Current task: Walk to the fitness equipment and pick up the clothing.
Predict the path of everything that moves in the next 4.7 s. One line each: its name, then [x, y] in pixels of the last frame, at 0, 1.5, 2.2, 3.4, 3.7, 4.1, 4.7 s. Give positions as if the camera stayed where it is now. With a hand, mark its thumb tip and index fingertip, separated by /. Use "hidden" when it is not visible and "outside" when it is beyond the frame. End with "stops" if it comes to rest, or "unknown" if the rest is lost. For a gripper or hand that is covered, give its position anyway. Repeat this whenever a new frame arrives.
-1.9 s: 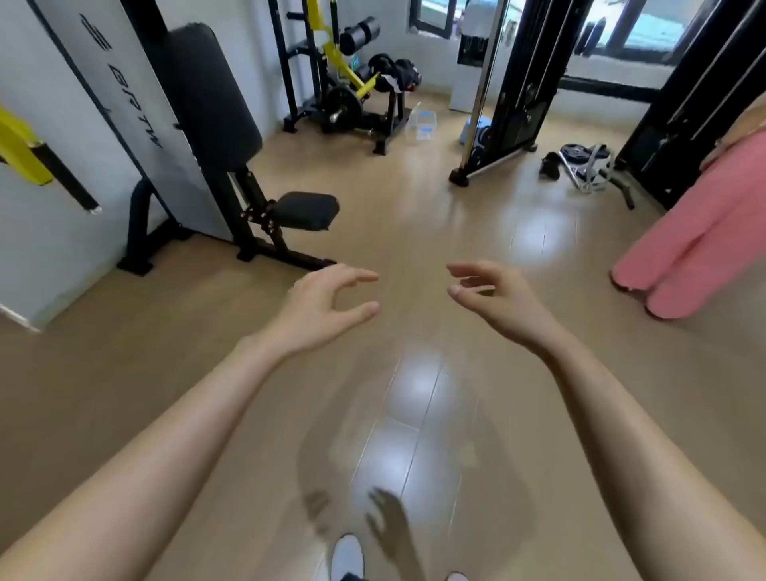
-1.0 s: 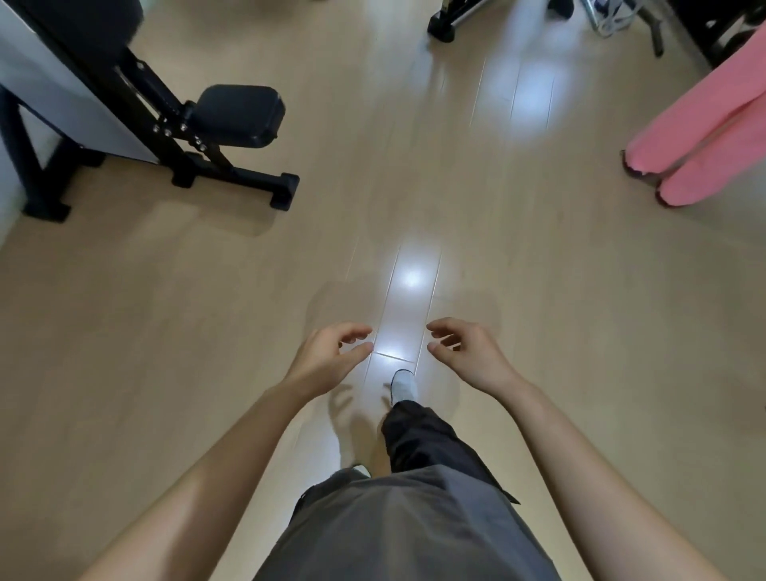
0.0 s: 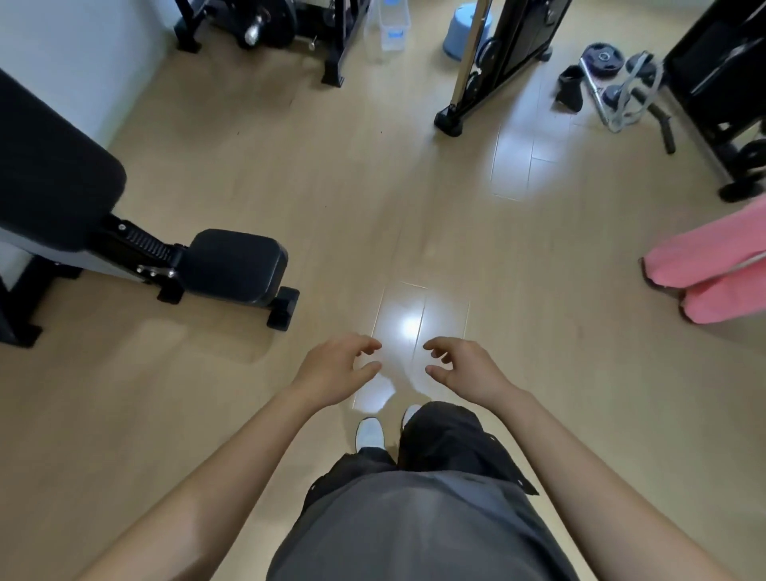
left hand: [377, 362]/[380, 346] outside outside outside outside outside outside
right hand: [429, 368]/[425, 348] outside outside outside outside outside outside

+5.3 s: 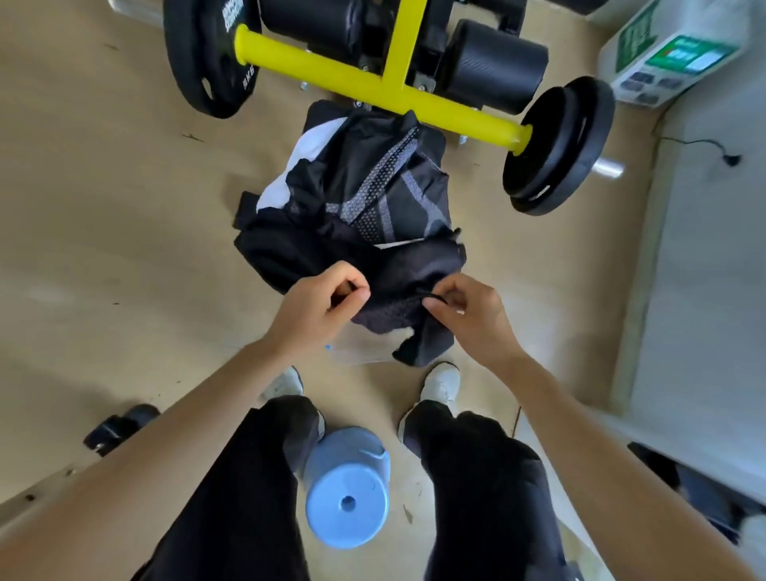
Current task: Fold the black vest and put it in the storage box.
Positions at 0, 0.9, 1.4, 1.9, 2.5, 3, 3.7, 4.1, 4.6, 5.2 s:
black mesh vest: [371, 278] [389, 330] [355, 326] [400, 325] [358, 318] [348, 308] [380, 328] [328, 319] [334, 303] [369, 335]
left hand: [365, 294]/[362, 291] [383, 315]/[382, 320] [346, 313]/[350, 318] [407, 330]/[406, 324] [378, 308]/[378, 301] [326, 296]/[332, 305] [384, 315]/[385, 318] [336, 302]/[349, 303] [284, 278]/[289, 284] [377, 327]/[377, 320]
right hand: [427, 303]/[436, 304] [395, 338]/[398, 318] [408, 322]/[411, 334] [413, 294]/[412, 304] [394, 335]/[393, 312] [405, 303]/[405, 305] [398, 323]/[400, 314] [362, 348]/[367, 332] [410, 298]/[417, 305] [374, 326]/[376, 327]

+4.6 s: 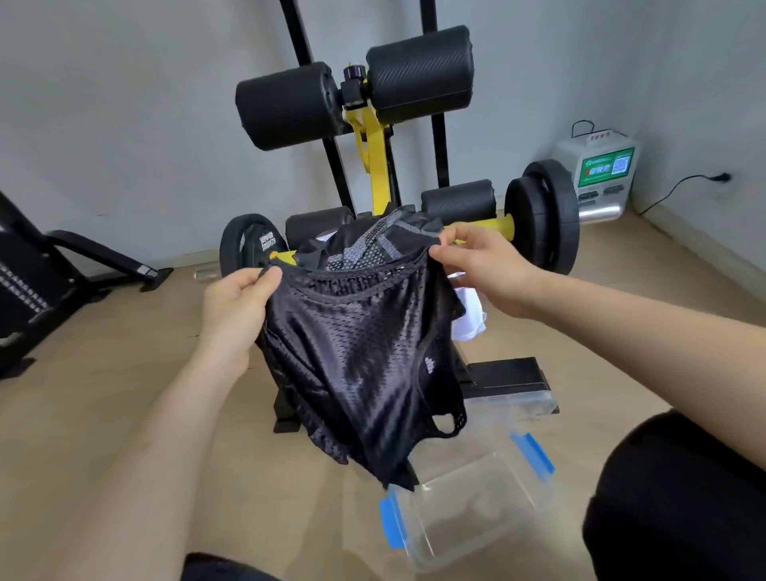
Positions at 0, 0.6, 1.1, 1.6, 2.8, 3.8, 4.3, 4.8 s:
black mesh vest: [365, 359] [424, 386] [356, 374] [367, 399] [348, 369] [392, 387] [392, 352] [381, 285]
left hand: [278, 269]/[286, 279] [406, 300]/[407, 303] [305, 238]/[320, 245] [341, 300]/[343, 288] [282, 248]/[296, 251] [255, 316]/[258, 309] [230, 251]/[234, 250] [237, 162]/[238, 164]
right hand: [431, 255]/[441, 254] [397, 287]/[398, 286] [380, 372]/[382, 354] [386, 304]/[388, 304] [351, 322]/[369, 312] [480, 251]/[491, 256] [485, 182]/[486, 189] [429, 91]/[435, 98]

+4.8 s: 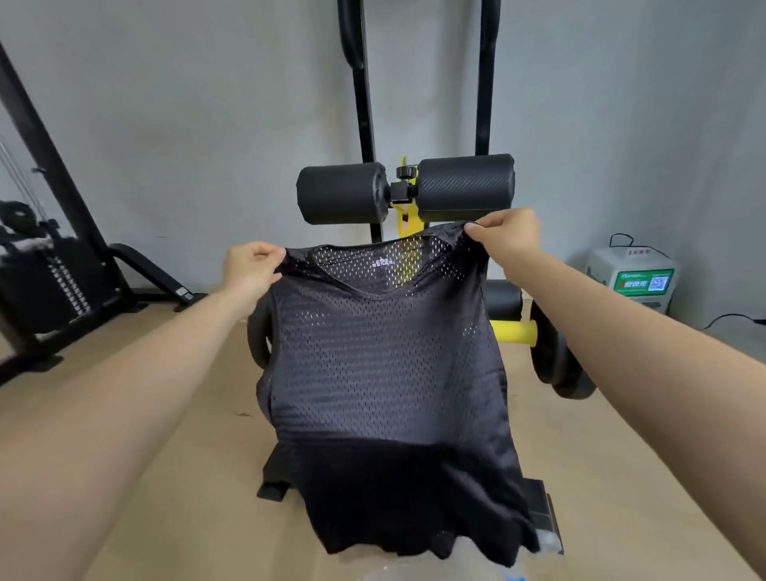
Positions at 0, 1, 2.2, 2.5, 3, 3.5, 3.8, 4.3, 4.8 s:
black mesh vest: [389, 389] [380, 390] [383, 394] [379, 398] [370, 392] [374, 388] [379, 386] [381, 381] [391, 379]
left hand: [282, 251]/[283, 252] [298, 283]/[295, 289] [408, 419]/[406, 421] [392, 391]/[392, 394] [402, 415]/[423, 404] [405, 418]/[405, 413] [392, 397]/[394, 403] [382, 389]/[385, 394] [401, 413]/[418, 397]
right hand: [465, 222]/[470, 229] [453, 275]/[455, 278] [438, 453]/[447, 418] [417, 445]/[424, 418] [448, 379]/[441, 372] [437, 460]/[433, 416] [404, 474]/[424, 413] [443, 408]/[439, 407] [467, 381]/[453, 391]

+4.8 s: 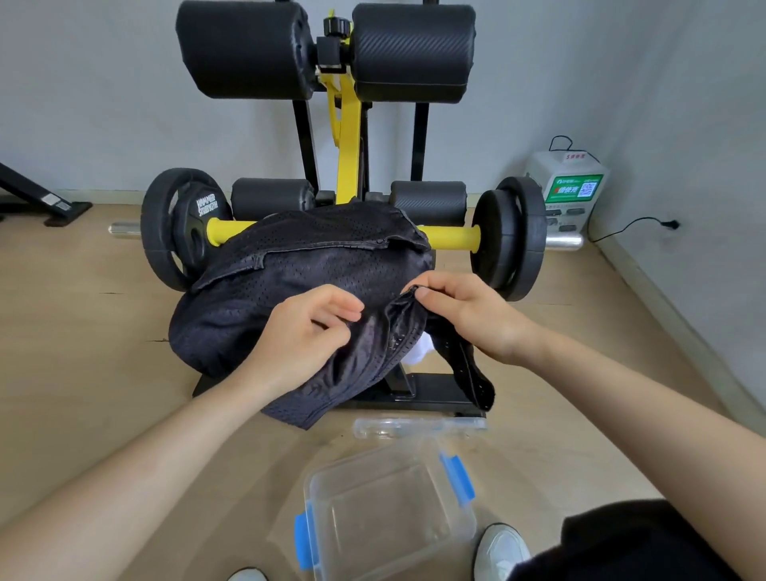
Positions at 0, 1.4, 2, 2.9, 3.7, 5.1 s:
black mesh vest: [329, 294] [340, 286] [331, 281] [296, 285] [278, 293] [298, 287]
left hand: [343, 331]/[363, 312] [335, 254]/[345, 258] [324, 242]/[329, 234] [297, 358]/[270, 373] [211, 352]/[213, 338] [172, 368]/[175, 361]
right hand: [419, 290]/[403, 303] [447, 288]/[446, 288] [447, 244]/[446, 246] [307, 320]/[305, 313] [324, 283]/[317, 277] [349, 333]/[339, 295]

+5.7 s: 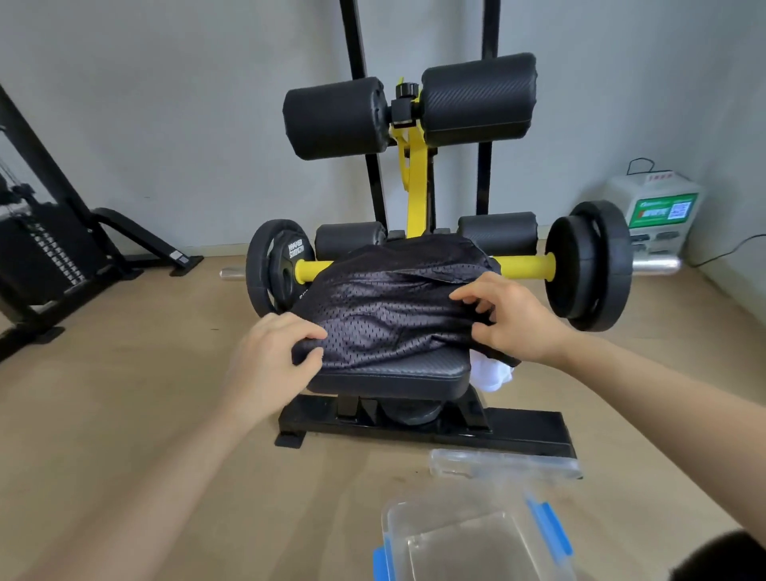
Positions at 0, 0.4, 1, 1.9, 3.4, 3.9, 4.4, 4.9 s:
black mesh vest: [395, 302] [407, 294] [406, 295] [423, 291] [423, 265] [390, 265] [391, 307] [369, 314]
left hand: [315, 350]/[323, 338] [440, 354]/[448, 330] [425, 315]/[428, 320] [417, 329]/[413, 322] [381, 255]/[378, 242] [351, 280]/[349, 276] [356, 346]/[359, 326] [331, 359]/[324, 359]
right hand: [475, 327]/[452, 299] [507, 292]/[486, 247] [480, 366]/[495, 323] [565, 286]/[558, 290] [470, 244]/[471, 233] [452, 279]/[446, 277] [458, 322]/[457, 314] [387, 330]/[373, 281]

